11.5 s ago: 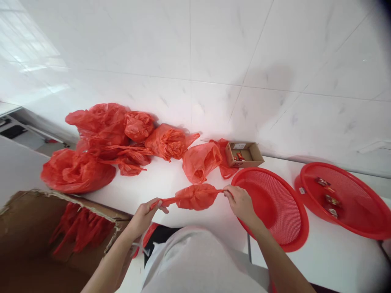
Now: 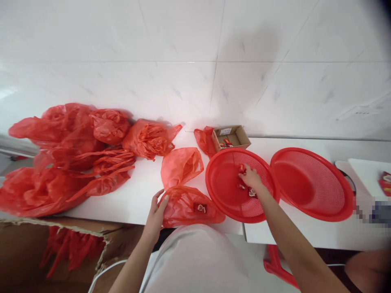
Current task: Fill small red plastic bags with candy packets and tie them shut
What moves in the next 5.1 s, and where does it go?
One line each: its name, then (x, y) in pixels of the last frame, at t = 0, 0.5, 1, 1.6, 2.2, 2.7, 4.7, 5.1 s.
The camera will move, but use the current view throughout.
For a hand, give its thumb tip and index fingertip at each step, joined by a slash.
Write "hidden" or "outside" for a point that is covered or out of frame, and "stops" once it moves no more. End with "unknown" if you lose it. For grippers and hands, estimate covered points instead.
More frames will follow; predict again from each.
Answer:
small red plastic bag: (191, 207) (186, 205) (183, 208) stops
handful of candy packets: (246, 177) (239, 179) (193, 201) (192, 205) (185, 208) stops
red candy packet: (252, 193) (252, 193) (252, 193) (252, 193) (236, 208) (225, 203) (189, 207) (189, 207)
small orange-red candy packet: (242, 168) (242, 168) (242, 168) (242, 168) (242, 168) (242, 168) hidden (195, 196)
left hand: (169, 195)/(164, 190) (168, 207)/(164, 202) (173, 203)/(176, 199) (167, 210)/(167, 207) (171, 209)/(169, 204) (171, 205)/(170, 201) (168, 205)/(168, 201) (162, 203)/(165, 202)
right hand: (239, 173)/(242, 166) (235, 177)/(236, 174) (191, 198)/(191, 198) (193, 192)/(188, 193) (229, 197)/(234, 183) (228, 190)/(231, 190) unknown

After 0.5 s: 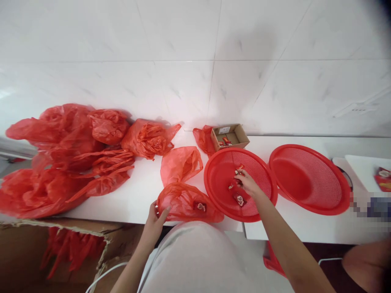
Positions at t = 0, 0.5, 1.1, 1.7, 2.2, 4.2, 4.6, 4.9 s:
small red plastic bag: (186, 203) (183, 206) (183, 208) (185, 207) (185, 205) (184, 204) (183, 206) (179, 208)
handful of candy packets: (239, 177) (194, 199) (193, 203) (186, 206) stops
red candy packet: (240, 200) (240, 200) (240, 200) (235, 205) (225, 200) (189, 205) stops
small orange-red candy packet: (241, 168) (241, 168) (241, 168) (241, 168) (241, 168) hidden (195, 195) hidden
left hand: (169, 206)/(165, 200) (173, 201)/(176, 198) (168, 208)/(168, 205) (172, 207)/(170, 202) (171, 204)/(170, 199) (169, 204)/(168, 200) (162, 201)/(165, 201) (156, 205)/(157, 206)
right hand: (234, 175)/(235, 172) (191, 196)/(191, 196) (193, 191)/(189, 192) (229, 195)/(234, 181) (228, 188)/(230, 188) unknown

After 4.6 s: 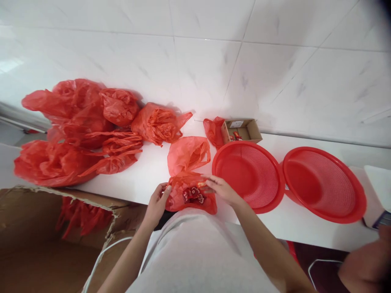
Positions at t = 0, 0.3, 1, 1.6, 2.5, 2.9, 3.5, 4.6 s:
small red plastic bag: (191, 194) (186, 195) (170, 201) (166, 197) (174, 210) (169, 212) (182, 210) (169, 193)
left hand: (171, 187)/(173, 187) (164, 189)/(164, 190) (144, 193)/(145, 196) (131, 196)/(134, 204) (175, 194)/(181, 200) (179, 202)/(184, 210) (174, 198)/(182, 193) (151, 185)/(153, 178)

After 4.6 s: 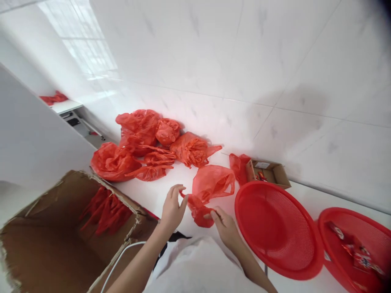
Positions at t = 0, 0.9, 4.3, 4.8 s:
red plastic basket: (278, 230) (278, 230) (286, 222) (340, 235)
red plastic basket: (359, 252) (359, 252) (366, 236) (244, 209)
small red plastic bag: (200, 210) (153, 191) (149, 186) (149, 186)
small red plastic bag: hidden hidden (331, 290) (253, 268)
left hand: (188, 197)/(190, 192) (159, 185)/(158, 185) (269, 232)/(264, 219) (217, 215)/(216, 216)
right hand: (215, 212)/(212, 218) (222, 229)/(224, 236) (348, 286)/(350, 280) (266, 267)/(259, 252)

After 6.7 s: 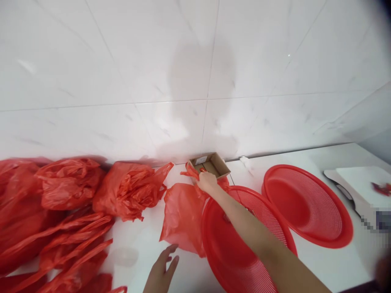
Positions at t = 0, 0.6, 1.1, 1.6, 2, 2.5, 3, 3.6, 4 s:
small red plastic bag: (193, 173) (221, 172) (212, 267) (219, 286) outside (193, 285) outside outside outside
small cardboard box: (209, 167) (235, 167) stops
left hand: (177, 257)/(177, 248) (184, 263)/(185, 253) (192, 271)/(197, 267) outside outside outside/(151, 278) outside outside outside
right hand: (197, 179)/(201, 180) (221, 172)/(223, 169) (231, 243)/(220, 244) (268, 247)/(258, 240) outside outside outside/(263, 284) outside/(249, 280) (236, 233)/(232, 222)

